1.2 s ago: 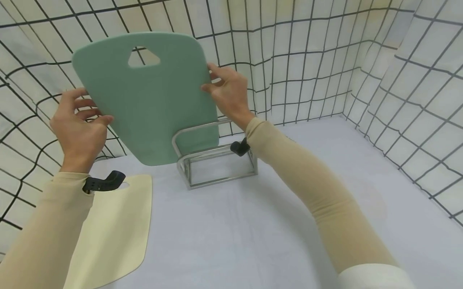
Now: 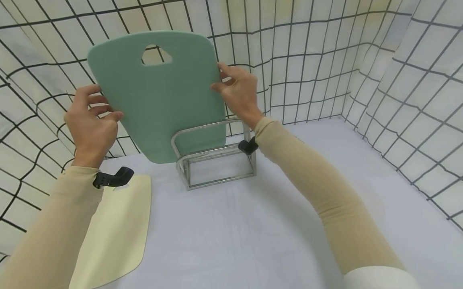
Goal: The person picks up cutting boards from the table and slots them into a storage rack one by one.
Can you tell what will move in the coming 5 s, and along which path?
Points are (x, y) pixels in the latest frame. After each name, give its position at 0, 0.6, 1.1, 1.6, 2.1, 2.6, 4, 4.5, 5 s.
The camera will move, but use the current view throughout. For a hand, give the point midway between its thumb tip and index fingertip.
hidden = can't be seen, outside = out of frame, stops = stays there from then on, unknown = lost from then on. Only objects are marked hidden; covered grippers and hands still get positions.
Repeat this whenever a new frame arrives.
green cutting board: (163, 99) (169, 98) (174, 97) (180, 97) (185, 98) (189, 98) (196, 101) stops
left hand: (104, 98) (111, 96) (116, 96) (125, 96) (129, 96) (135, 97) (140, 100) stops
right hand: (206, 75) (211, 73) (216, 72) (222, 72) (225, 73) (229, 74) (234, 77) stops

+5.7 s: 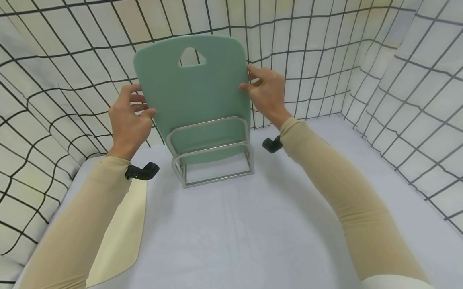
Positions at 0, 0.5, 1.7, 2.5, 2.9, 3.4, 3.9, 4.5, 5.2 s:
left hand: (140, 98) (141, 96) (143, 93) (143, 93) (143, 94) (141, 102) (136, 116) (121, 138) (109, 162)
right hand: (233, 75) (233, 74) (232, 73) (233, 74) (232, 77) (233, 80) (228, 90) (203, 110) (174, 138)

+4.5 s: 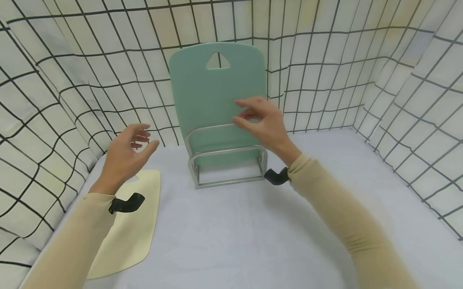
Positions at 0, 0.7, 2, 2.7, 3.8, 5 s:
left hand: (146, 135) (133, 157) (111, 171) (100, 180) (95, 189) (91, 197)
right hand: (226, 113) (198, 137) (168, 167) (156, 179) (151, 186) (149, 196)

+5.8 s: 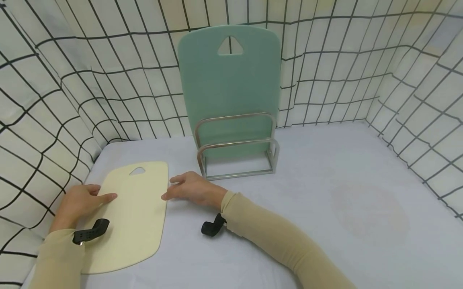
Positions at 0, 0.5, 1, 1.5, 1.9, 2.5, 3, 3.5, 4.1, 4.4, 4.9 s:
cream cutting board: (127, 213) (126, 212) (127, 212) (127, 210) (130, 207) (134, 204) (137, 203) (137, 200) (135, 198) (133, 197) (131, 196)
left hand: (99, 191) (97, 191) (99, 188) (99, 185) (100, 182) (100, 181) (100, 180) (97, 176) (93, 174) (90, 172) (85, 171)
right hand: (158, 189) (162, 186) (157, 190) (155, 191) (156, 188) (158, 183) (162, 179) (163, 178) (162, 176) (161, 174) (159, 169)

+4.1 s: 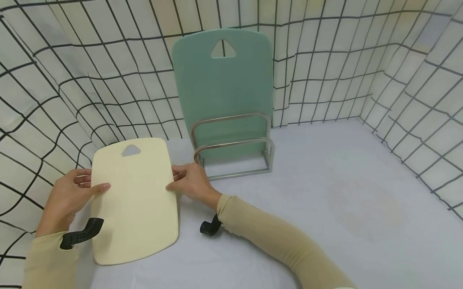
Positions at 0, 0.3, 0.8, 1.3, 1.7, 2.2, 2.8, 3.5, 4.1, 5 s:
cream cutting board: (134, 200) (132, 199) (130, 197) (128, 191) (127, 185) (128, 181) (127, 175) (125, 169) (125, 166) (127, 163)
left hand: (92, 177) (89, 176) (84, 175) (82, 172) (79, 168) (82, 165) (78, 162) (76, 158) (76, 155) (77, 154)
right hand: (160, 177) (159, 176) (156, 171) (156, 167) (156, 163) (158, 159) (158, 156) (158, 150) (160, 149) (164, 147)

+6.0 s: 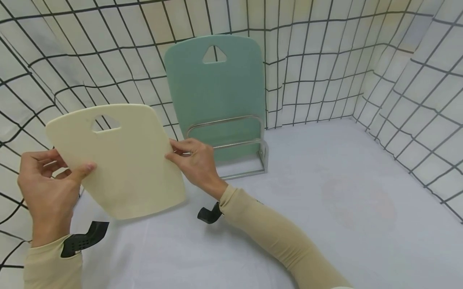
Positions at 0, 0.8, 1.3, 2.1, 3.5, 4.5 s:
cream cutting board: (122, 163) (122, 160) (123, 159) (124, 157) (125, 149) (124, 145)
left hand: (72, 157) (73, 155) (73, 153) (76, 153) (76, 146) (75, 142)
right hand: (159, 149) (160, 147) (162, 146) (162, 146) (164, 140) (165, 137)

